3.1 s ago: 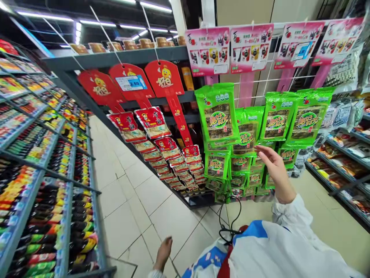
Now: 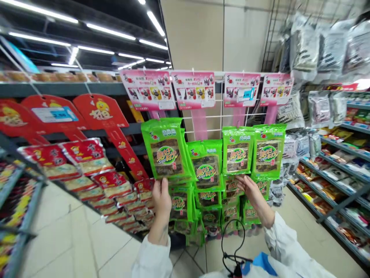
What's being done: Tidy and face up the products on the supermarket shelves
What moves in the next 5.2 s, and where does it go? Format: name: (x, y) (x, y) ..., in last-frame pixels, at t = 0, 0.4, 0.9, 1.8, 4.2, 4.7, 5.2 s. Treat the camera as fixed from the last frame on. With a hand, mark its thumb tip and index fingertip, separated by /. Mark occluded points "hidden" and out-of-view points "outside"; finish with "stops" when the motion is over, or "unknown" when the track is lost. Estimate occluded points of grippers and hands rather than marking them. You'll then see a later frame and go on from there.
green seaweed snack packet: (165, 151) (164, 148) (166, 151) (206, 177) (204, 151) (202, 154) (204, 155)
left hand: (165, 177)/(168, 180) (162, 174)/(155, 172) (168, 171)/(157, 167) (193, 174)/(185, 166) (200, 123)/(198, 122) (198, 126)/(198, 126) (198, 128)/(199, 127)
right hand: (244, 176)/(240, 175) (242, 168)/(240, 171) (188, 171)/(189, 155) (204, 162)/(209, 155) unknown

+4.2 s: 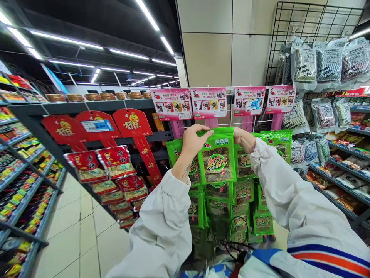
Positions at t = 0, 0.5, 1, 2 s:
left hand: (212, 131)/(210, 131) (211, 134)/(210, 134) (211, 136)/(211, 135) (193, 176)/(179, 175)

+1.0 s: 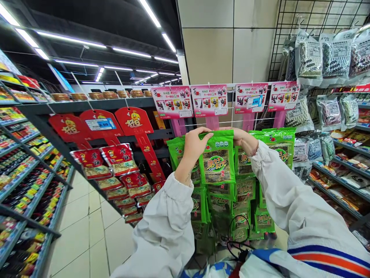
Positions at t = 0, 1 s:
left hand: (212, 134)/(212, 133) (194, 173)/(180, 173)

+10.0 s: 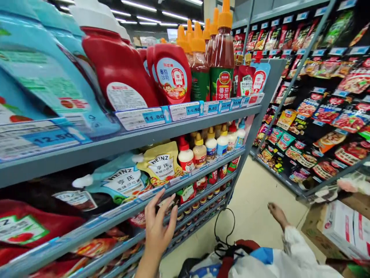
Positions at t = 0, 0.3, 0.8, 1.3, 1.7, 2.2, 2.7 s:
left hand: (175, 207)/(175, 195) (176, 220)/(172, 203) (174, 216)/(169, 200) (221, 176)/(222, 165) (210, 174)/(213, 163) (213, 171)/(218, 161) (225, 144)/(225, 135)
right hand: (265, 192)/(266, 195) (254, 143)/(253, 138) (260, 143)/(264, 138) (242, 128)/(241, 121) (241, 126)/(239, 122) (244, 125)/(241, 123) (244, 128)/(242, 123)

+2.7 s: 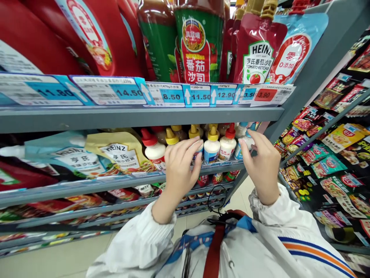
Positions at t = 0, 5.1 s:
white sauce bottle with blue cap: (242, 145) (249, 142)

